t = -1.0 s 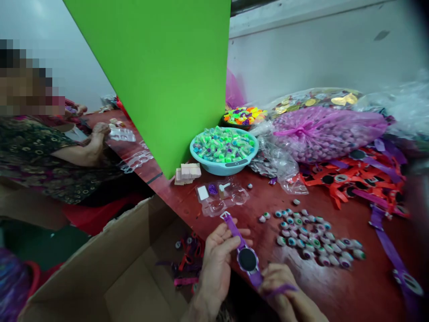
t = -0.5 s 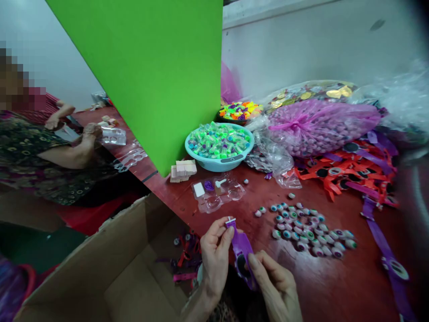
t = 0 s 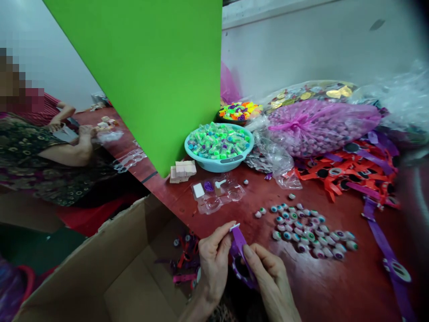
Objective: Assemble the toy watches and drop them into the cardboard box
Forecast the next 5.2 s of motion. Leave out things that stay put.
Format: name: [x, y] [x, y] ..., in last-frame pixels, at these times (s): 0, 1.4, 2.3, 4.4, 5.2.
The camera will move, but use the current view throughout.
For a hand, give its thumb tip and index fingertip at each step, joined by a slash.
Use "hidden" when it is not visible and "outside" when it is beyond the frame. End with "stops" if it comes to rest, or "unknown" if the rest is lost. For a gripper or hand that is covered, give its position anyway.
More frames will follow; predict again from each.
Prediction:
purple toy watch: [241, 261] [231, 260] [246, 259] hidden hidden
purple toy watch: [399, 270] [399, 270] [399, 270] [358, 300] [273, 276]
left hand: [233, 235]/[237, 226] [232, 242]/[232, 234] [255, 271]/[252, 255] outside [260, 252]/[265, 228]
right hand: [244, 248]/[246, 271] [236, 247]/[240, 271] [259, 221]/[266, 227] [391, 255]/[391, 253] [273, 267]/[266, 261]

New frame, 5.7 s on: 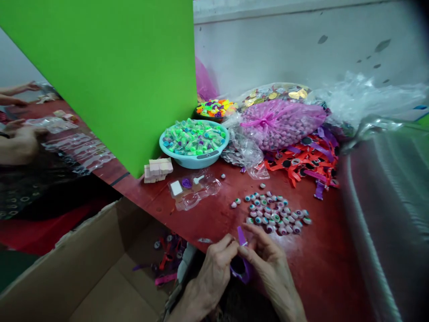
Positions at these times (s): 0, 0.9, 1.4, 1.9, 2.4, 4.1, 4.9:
purple toy watch: [240, 262] [250, 262] [250, 262] [250, 263] [249, 259] [131, 265] [131, 265]
orange-red toy watch: hidden hidden hidden hidden hidden [311, 173] [243, 264]
left hand: [232, 251]/[246, 258] [255, 268]/[255, 259] [261, 267]/[257, 249] [261, 258]/[256, 257] [252, 255]/[248, 258] unknown
right hand: [241, 245]/[242, 229] [276, 237]/[285, 234] [275, 235]/[287, 236] [276, 234]/[287, 233] [271, 229]/[278, 227] [347, 169]/[342, 166] unknown

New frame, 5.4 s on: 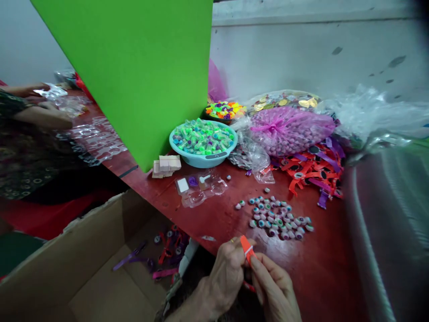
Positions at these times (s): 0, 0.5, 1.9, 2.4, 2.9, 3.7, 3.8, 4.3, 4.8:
orange-red toy watch: [248, 259] [249, 291] [251, 259] [184, 247] [169, 238] hidden hidden hidden hidden
orange-red toy watch: hidden hidden hidden hidden hidden [251, 232] [252, 242] [243, 254] [239, 260]
left hand: [243, 259]/[254, 247] [243, 271]/[257, 272] [258, 256]/[249, 248] [193, 244]/[190, 241] [172, 230]/[170, 230] [233, 214]/[237, 213] [236, 214]/[239, 214] [240, 227]/[243, 228] [236, 226]/[239, 230]
right hand: [252, 260]/[241, 272] [251, 265]/[246, 263] [276, 233]/[283, 243] [291, 190]/[288, 185] [289, 178]/[292, 176] [259, 232]/[266, 218] [259, 242]/[263, 221] [246, 248]/[245, 239] [240, 272]/[236, 274]

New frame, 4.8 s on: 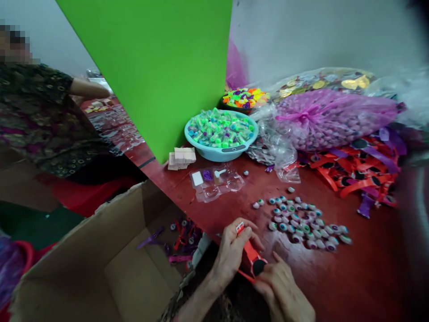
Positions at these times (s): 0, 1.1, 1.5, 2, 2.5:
orange-red toy watch: [257, 266] [254, 255] [256, 255] [255, 252] [254, 273]
left hand: [254, 228]/[258, 231] [255, 245]/[266, 238] [256, 245]/[269, 239] [245, 270]/[255, 272] [249, 271]/[261, 267]
right hand: [258, 280]/[253, 280] [259, 250]/[250, 254] [262, 248]/[252, 257] [262, 255]/[260, 240] [289, 248]/[293, 245]

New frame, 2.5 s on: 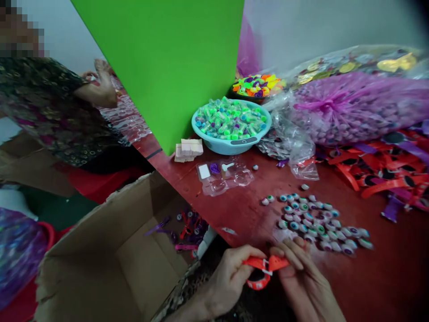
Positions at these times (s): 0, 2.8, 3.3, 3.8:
purple toy watch: hidden outside [284, 238] [285, 267]
right hand: [302, 250]/[305, 246] [423, 155]/[420, 162] unknown

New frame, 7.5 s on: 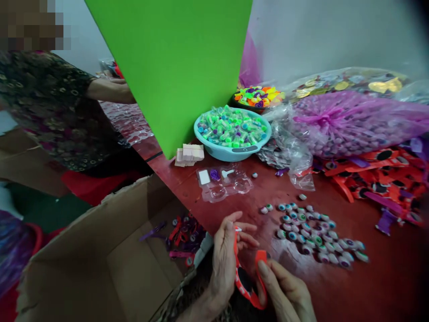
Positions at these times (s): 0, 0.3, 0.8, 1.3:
orange-red toy watch: [247, 281] [252, 277] [258, 279] [250, 278]
left hand: [229, 218]/[242, 215] [241, 226]/[258, 230] [248, 232]/[265, 238] [260, 248]/[273, 248]
right hand: [254, 263]/[256, 291] [248, 251]/[247, 274] [255, 249]/[256, 275] [256, 260]/[259, 257]

